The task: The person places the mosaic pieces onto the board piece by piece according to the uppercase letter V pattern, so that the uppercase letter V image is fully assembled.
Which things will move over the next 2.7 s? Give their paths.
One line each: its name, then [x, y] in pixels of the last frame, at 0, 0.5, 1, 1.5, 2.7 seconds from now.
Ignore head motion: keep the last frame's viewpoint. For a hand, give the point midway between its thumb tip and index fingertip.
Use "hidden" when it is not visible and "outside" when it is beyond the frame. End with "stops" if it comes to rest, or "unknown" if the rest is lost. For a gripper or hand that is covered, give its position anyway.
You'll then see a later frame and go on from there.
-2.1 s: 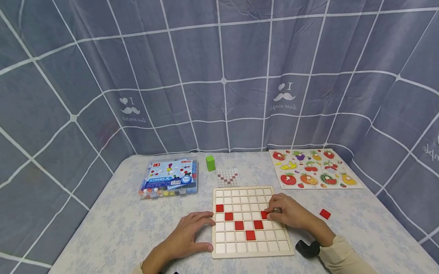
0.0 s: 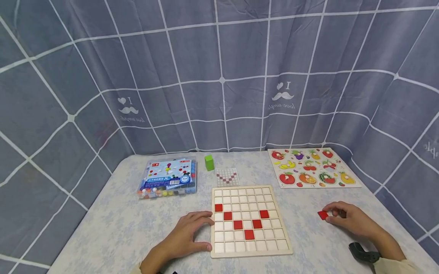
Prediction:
red square mosaic tile: [323, 215] [321, 215] [309, 208] [277, 204] [271, 204]
right hand: [323, 217] [321, 217] [308, 211] [278, 206] [271, 207]

